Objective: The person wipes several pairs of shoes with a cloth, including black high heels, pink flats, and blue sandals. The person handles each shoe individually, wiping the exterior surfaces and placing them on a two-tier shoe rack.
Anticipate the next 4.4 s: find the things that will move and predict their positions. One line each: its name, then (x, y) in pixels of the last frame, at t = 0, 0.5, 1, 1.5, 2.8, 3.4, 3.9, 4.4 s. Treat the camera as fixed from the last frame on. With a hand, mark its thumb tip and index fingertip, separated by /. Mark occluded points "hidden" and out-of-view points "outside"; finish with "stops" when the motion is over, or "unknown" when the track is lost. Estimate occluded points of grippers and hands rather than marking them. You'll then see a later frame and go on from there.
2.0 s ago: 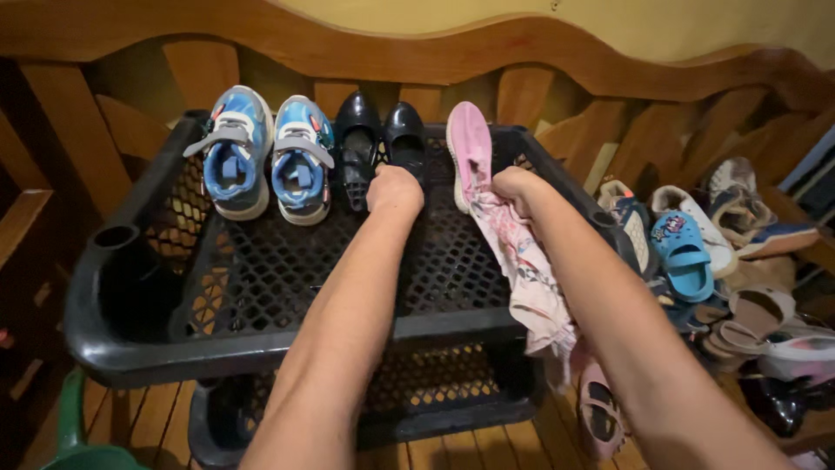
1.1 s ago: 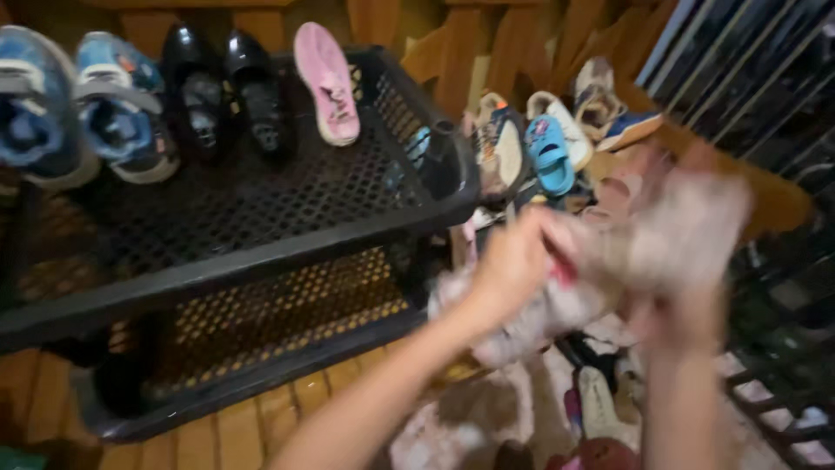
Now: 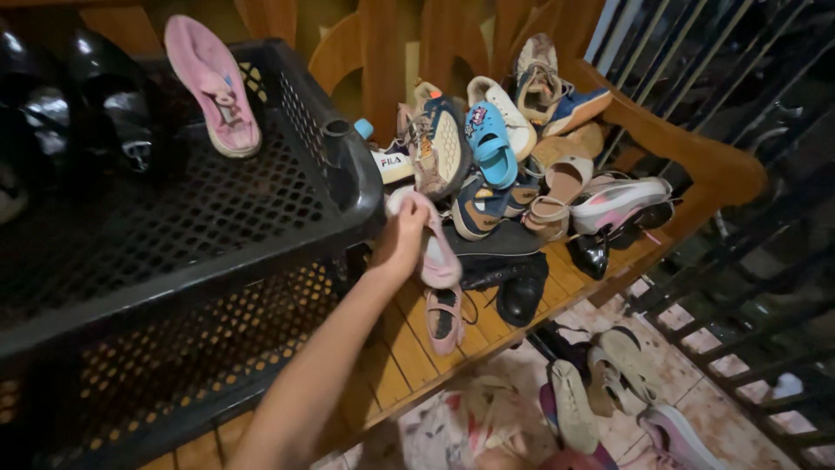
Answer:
pale pink patterned cloth: (485, 418) (532, 439) outside outside outside outside outside outside
pink flat shoe: (433, 245) (440, 361) (358, 460) outside outside outside outside outside
left hand: (420, 223)/(425, 214) (389, 356)/(404, 341) outside outside outside outside outside outside
right hand: (522, 403)/(508, 368) (524, 423)/(512, 383) outside/(451, 450) outside/(422, 460) outside outside outside outside

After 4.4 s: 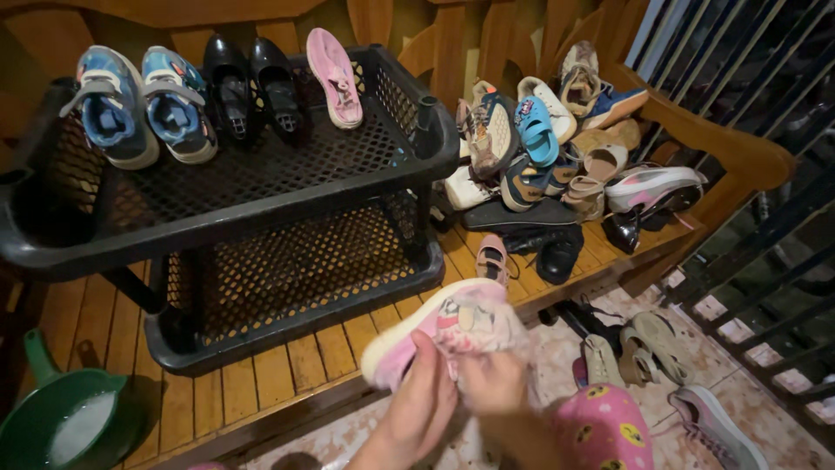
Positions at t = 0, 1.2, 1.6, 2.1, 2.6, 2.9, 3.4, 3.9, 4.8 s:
pale pink patterned cloth: (478, 326) (506, 322) (545, 296) (526, 282) (523, 284) (516, 303) (491, 314) (490, 324) (484, 336)
pink flat shoe: (420, 333) (446, 314) (432, 325) (413, 320) (409, 314) (399, 315) (429, 323) stops
left hand: (416, 333)/(476, 312) (421, 323)/(471, 305) (453, 341)/(469, 331) (460, 350)/(465, 327) (442, 325)/(453, 315) (445, 324)/(457, 313) (440, 330)/(454, 309) (435, 327)/(447, 318) (426, 322)/(436, 316)
right hand: (470, 346)/(469, 327) (497, 329)/(496, 314) (524, 309)/(520, 297) (506, 295)/(499, 286) (505, 297)/(502, 276) (481, 308)/(479, 301) (475, 277)/(469, 273) (475, 336)/(477, 318) (478, 308)/(476, 301)

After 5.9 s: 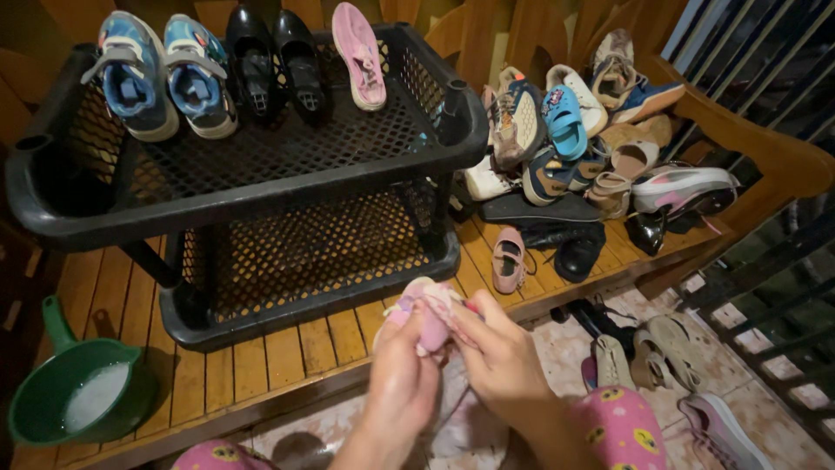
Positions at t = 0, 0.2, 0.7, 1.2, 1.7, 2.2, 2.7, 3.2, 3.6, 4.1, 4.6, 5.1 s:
pale pink patterned cloth: (450, 326) (452, 358) (484, 344) (483, 377) (443, 412) (506, 311) (445, 392) (445, 403) (475, 369) (482, 371) (468, 396) (505, 328)
pink flat shoe: (424, 316) (425, 320) (444, 325) (482, 246) (434, 283) (445, 294) (444, 290) (437, 290) (445, 295) (451, 294) (449, 290) (460, 316)
left hand: (418, 304)/(432, 292) (419, 309)/(437, 300) (434, 319)/(454, 312) (397, 325)/(443, 299) (421, 272)/(433, 272) (433, 279)/(446, 273) (440, 281)/(453, 280) (427, 278)/(441, 276) (436, 281)/(448, 274) (440, 280)/(451, 273) (436, 283)/(447, 274) (446, 299)/(457, 292)
right hand: (463, 334)/(449, 309) (459, 348)/(442, 324) (474, 361)/(468, 347) (499, 319)/(508, 294) (471, 361)/(444, 341) (507, 322)/(493, 293) (463, 354)/(441, 343) (459, 371)/(440, 351) (478, 289)/(470, 273) (481, 294)/(462, 286) (461, 343)/(453, 334) (496, 252)/(497, 245)

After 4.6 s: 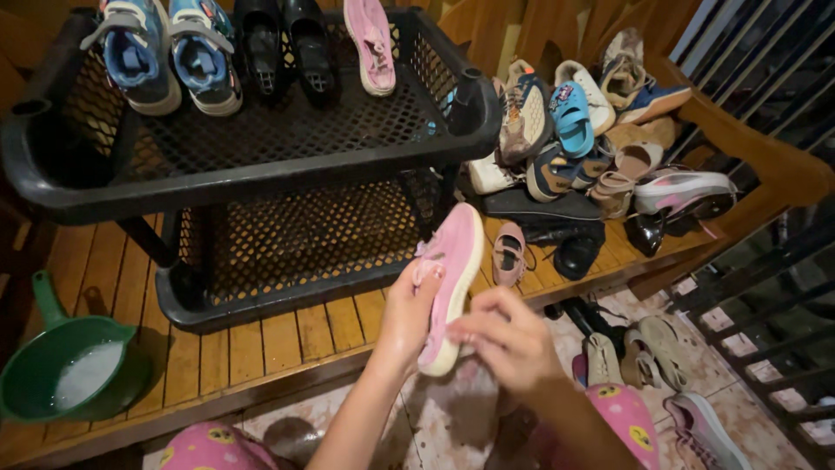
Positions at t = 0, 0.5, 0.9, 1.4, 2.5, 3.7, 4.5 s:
pale pink patterned cloth: (470, 385) (508, 320) (482, 333) (476, 379) (477, 388) (473, 363) (434, 324)
pink flat shoe: (451, 281) (462, 306) (450, 277) (420, 270) (433, 285) (419, 303) (457, 266)
left hand: (440, 272)/(450, 265) (449, 289)/(459, 283) (436, 268)/(445, 264) (424, 263)/(434, 259) (390, 259)/(440, 258) (378, 281)/(406, 267) (434, 261)/(467, 270)
right hand: (465, 333)/(457, 323) (502, 245)/(503, 238) (465, 316)/(458, 304) (498, 338)/(476, 324) (472, 345)/(462, 338) (484, 299)/(478, 276) (445, 351)/(439, 320)

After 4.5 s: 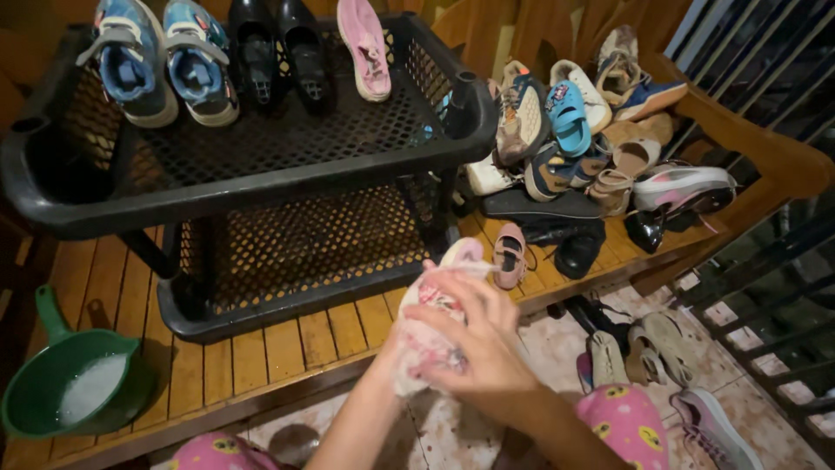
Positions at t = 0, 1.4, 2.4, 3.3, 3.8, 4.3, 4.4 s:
pale pink patterned cloth: (433, 326) (531, 277) (514, 300) (450, 353) (473, 283) (441, 136) (427, 110)
pink flat shoe: (457, 268) (448, 329) (443, 297) (420, 261) (378, 80) (343, 32) (352, 21)
pink flat shoe: (364, 48) (364, 48) (364, 48) (364, 48) (367, 22) (369, 5) (373, 18)
left hand: (433, 263)/(466, 271) (420, 283)/(471, 303) (410, 257)/(453, 262) (377, 242)/(426, 239) (323, 28)/(367, 38) outside outside
right hand: (445, 353)/(439, 322) (569, 254)/(546, 254) (468, 326)/(465, 309) (454, 351)/(448, 336) (508, 125)/(492, 135) (381, 11)/(398, 5) (368, 5)/outside

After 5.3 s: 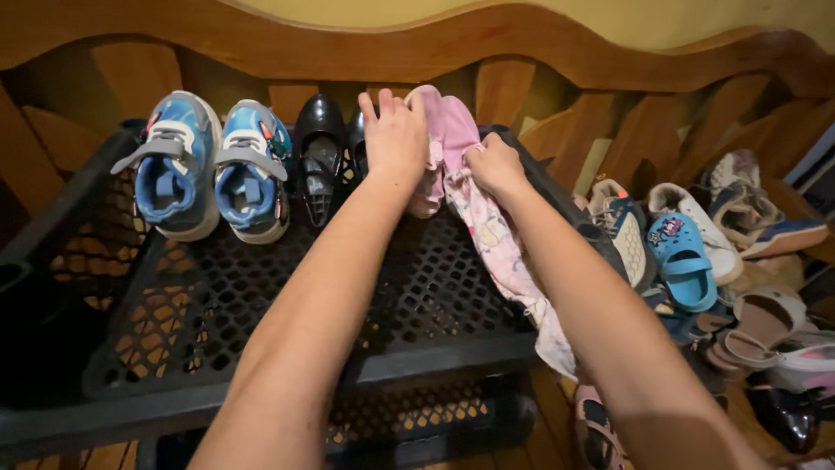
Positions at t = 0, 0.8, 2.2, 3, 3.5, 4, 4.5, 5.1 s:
pale pink patterned cloth: (502, 255) (521, 267) outside outside outside outside outside outside
pink flat shoe: (428, 150) (449, 143) stops
pink flat shoe: (459, 133) hidden (502, 167) stops
light blue clog sandal: (682, 258) (682, 258) (700, 250) outside outside outside outside outside
left hand: (414, 134)/(407, 102) (517, 124)/(513, 121) (681, 240)/(685, 248) outside outside outside outside outside
right hand: (471, 150)/(482, 149) (535, 126)/(528, 110) outside outside outside outside outside outside

